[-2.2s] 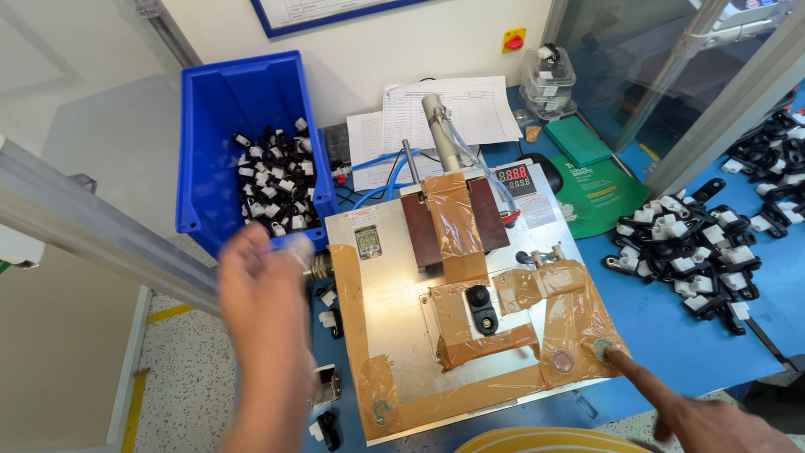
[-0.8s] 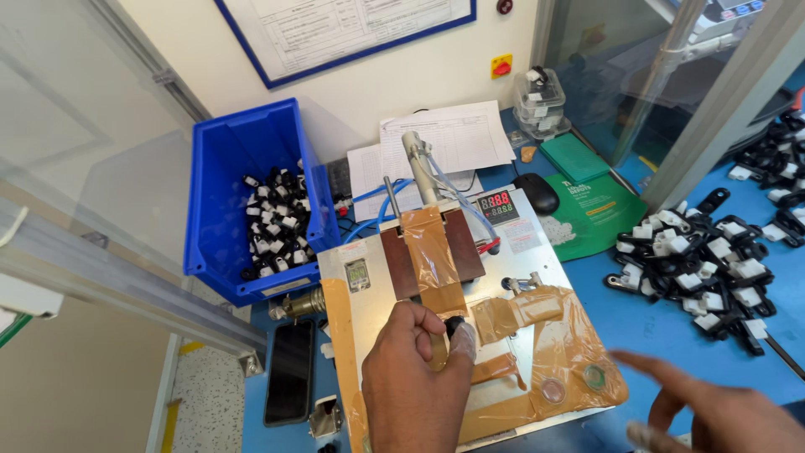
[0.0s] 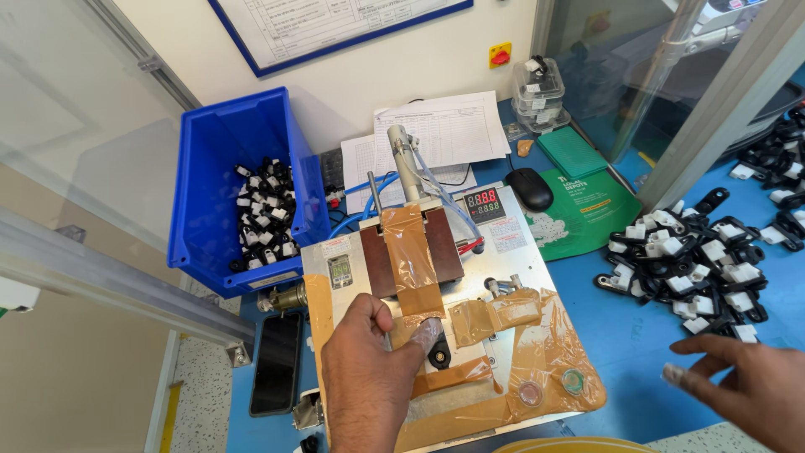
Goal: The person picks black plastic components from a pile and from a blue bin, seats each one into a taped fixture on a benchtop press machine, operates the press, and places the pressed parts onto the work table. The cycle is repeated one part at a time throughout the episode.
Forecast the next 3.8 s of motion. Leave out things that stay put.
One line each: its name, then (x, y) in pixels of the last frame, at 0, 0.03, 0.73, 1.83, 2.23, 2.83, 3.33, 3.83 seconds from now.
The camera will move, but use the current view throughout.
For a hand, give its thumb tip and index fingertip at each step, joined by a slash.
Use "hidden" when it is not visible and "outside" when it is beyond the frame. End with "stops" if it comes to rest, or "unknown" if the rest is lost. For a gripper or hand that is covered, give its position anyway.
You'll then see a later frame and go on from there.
black plastic switch with white connector: (438, 350) (438, 350) (438, 350) (438, 350) (433, 336) (440, 348) (324, 396) hidden
black plastic switch with white connector: hidden hidden (644, 276) (641, 452) (606, 413) (546, 394) (432, 347) (433, 341)
left hand: (436, 329)/(386, 339) (436, 330)/(385, 339) (437, 327)/(395, 333) (405, 372)/(379, 370) (430, 352)/(414, 317) (430, 337)/(419, 320) (306, 394)/(294, 379) (153, 172)/(140, 159)
right hand: (668, 373)/(680, 353) (666, 365)/(677, 343) (647, 288)/(637, 273) outside/(588, 380) (622, 415)/(620, 388) (554, 398)/(567, 381) (414, 335)/(429, 322) (521, 395)/(547, 359)

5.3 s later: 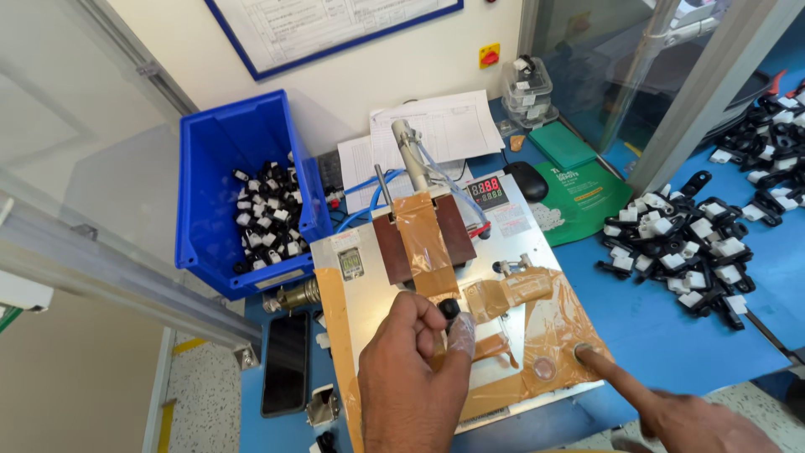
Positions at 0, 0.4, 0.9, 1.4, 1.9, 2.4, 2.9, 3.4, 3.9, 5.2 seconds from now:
black plastic switch with white connector: hidden hidden hidden hidden (637, 260) (623, 344) (662, 362) (653, 410) (623, 384) (452, 320)
left hand: (467, 325)/(435, 327) (448, 303)/(412, 323) (446, 310)/(402, 323) (447, 313)/(417, 323) (447, 311)/(416, 321) (445, 312)/(422, 318) (454, 316)/(424, 312) (459, 325)/(435, 306) (455, 319)/(442, 308) (195, 175)/(172, 168)
right hand: (628, 431)/(592, 353) (640, 375)/(638, 336) (662, 350)/(671, 334) (614, 290)/(643, 282) (625, 272)/(634, 256) (642, 353)/(623, 337) (658, 364)/(635, 334) (640, 419)/(614, 353) (633, 383)/(639, 366) (527, 365)/(551, 331)

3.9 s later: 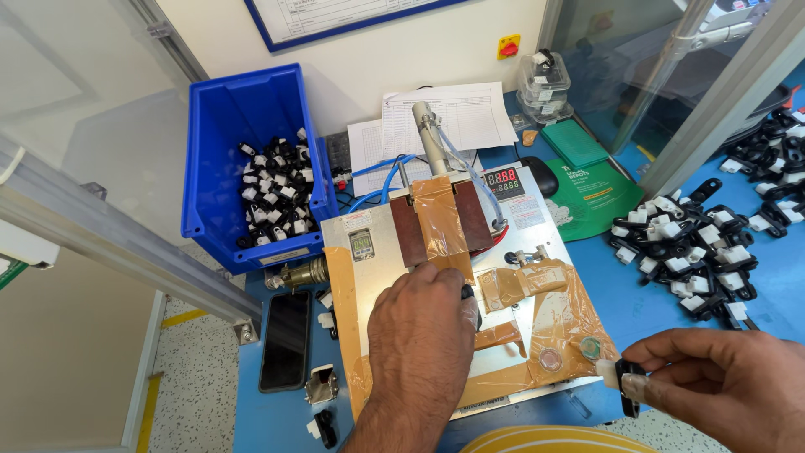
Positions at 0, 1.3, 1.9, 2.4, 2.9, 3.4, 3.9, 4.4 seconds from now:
black plastic switch with white connector: (625, 383) (465, 306) stops
left hand: (469, 308)/(456, 296) (212, 143)/(188, 134) (431, 341)/(409, 302) (457, 323)/(437, 275) (474, 317)/(456, 274) (465, 290)/(422, 275) (467, 294)/(430, 291) (461, 295)/(423, 293)
right hand: (635, 381)/(642, 366) (537, 357)/(561, 326) (588, 440)/(610, 353) (600, 445)/(605, 358) (614, 426)/(592, 350) (648, 375)/(655, 348) (659, 349)/(672, 330) (654, 262)/(647, 257)

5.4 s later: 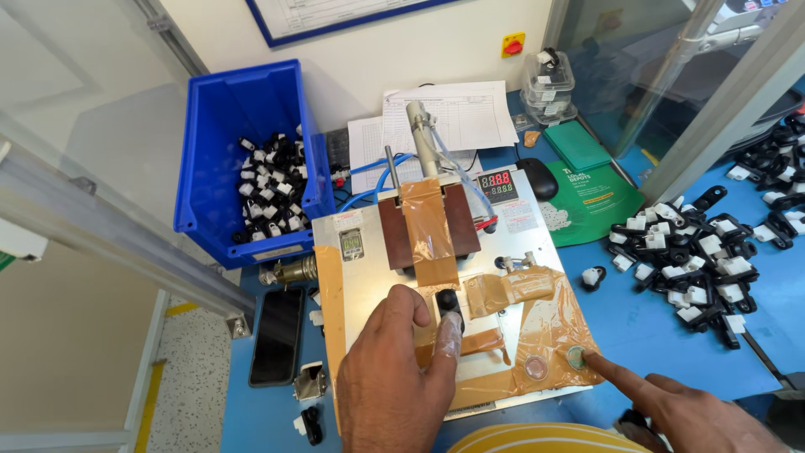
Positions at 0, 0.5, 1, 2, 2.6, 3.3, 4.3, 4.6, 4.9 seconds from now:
black plastic switch with white connector: (449, 308) (449, 308) (454, 313) (346, 380) hidden hidden hidden hidden hidden
black plastic switch with white connector: (633, 423) outside (582, 399) (430, 318) (535, 360) (496, 342) (437, 320) (429, 320) (443, 314)
left hand: (451, 323)/(415, 318) (443, 335)/(412, 315) (450, 318)/(440, 297) (341, 379)/(330, 352) (232, 136)/(202, 121) (378, 408)/(337, 384) (358, 402)/(280, 313) (347, 382)/(249, 289) (345, 369)/(306, 344)
right hand: (625, 430)/(595, 354) (621, 444)/(610, 358) (590, 403)/(603, 384) (441, 307)/(456, 299) (548, 358)/(565, 319) (523, 343)/(541, 325) (450, 309)/(463, 296) (438, 305)/(455, 294) (474, 312)/(495, 297)

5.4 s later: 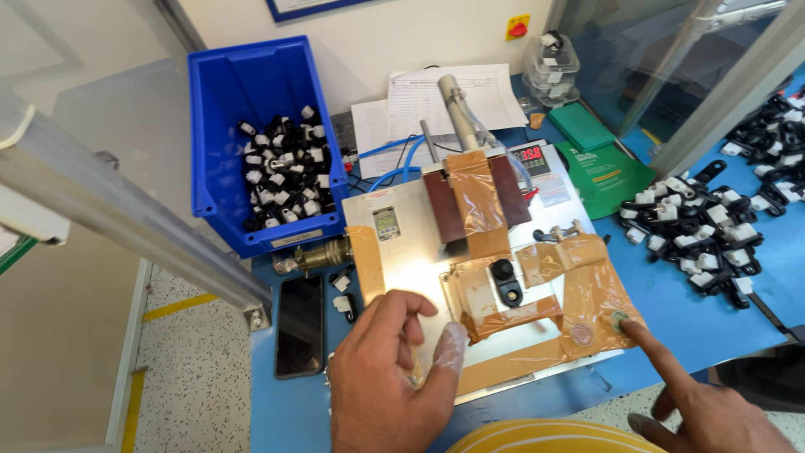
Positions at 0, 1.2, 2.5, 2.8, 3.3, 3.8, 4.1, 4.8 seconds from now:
black plastic switch with white connector: hidden (644, 231) (616, 239) (613, 234) (683, 289) (694, 378) (692, 394) (652, 356)
left hand: (455, 335)/(430, 320) (515, 290)/(486, 273) (487, 273)/(443, 273) (484, 274)/(445, 269) (491, 280)/(458, 266) (518, 305)/(490, 281) (510, 298)/(484, 272) (507, 283)/(492, 270)
right hand: (635, 416)/(638, 326) (634, 386)/(601, 334) (594, 265)/(574, 254) (589, 253)/(574, 242) (646, 305)/(629, 280) (642, 399)/(602, 316) (651, 397)/(614, 318) (643, 352)/(652, 336)

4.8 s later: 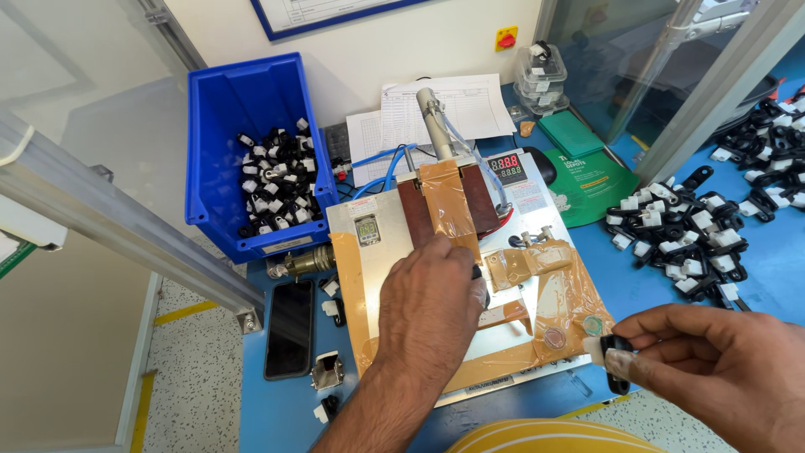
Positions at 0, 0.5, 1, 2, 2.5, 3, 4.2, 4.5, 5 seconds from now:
black plastic switch with white connector: (479, 284) (363, 279) (268, 182) hidden hidden hidden hidden hidden hidden
black plastic switch with white connector: (611, 360) (469, 287) (466, 287) (475, 286) stops
black plastic switch with white connector: hidden hidden hidden hidden hidden hidden (673, 200) (682, 202) (642, 306)
left hand: (478, 288)/(465, 275) (360, 275)/(344, 261) (285, 181)/(274, 178) (466, 318)/(454, 287) (485, 285)/(463, 266) (473, 271)/(442, 258) (461, 278)/(429, 276) (460, 279)/(432, 279) (463, 276)/(436, 274)
right hand: (616, 357)/(627, 341) (477, 284)/(493, 271) (474, 286)/(492, 271) (614, 415)/(600, 331) (615, 398)/(585, 337) (616, 394)/(578, 336) (651, 200)/(654, 178) (655, 200)/(655, 178) (647, 300)/(631, 278)

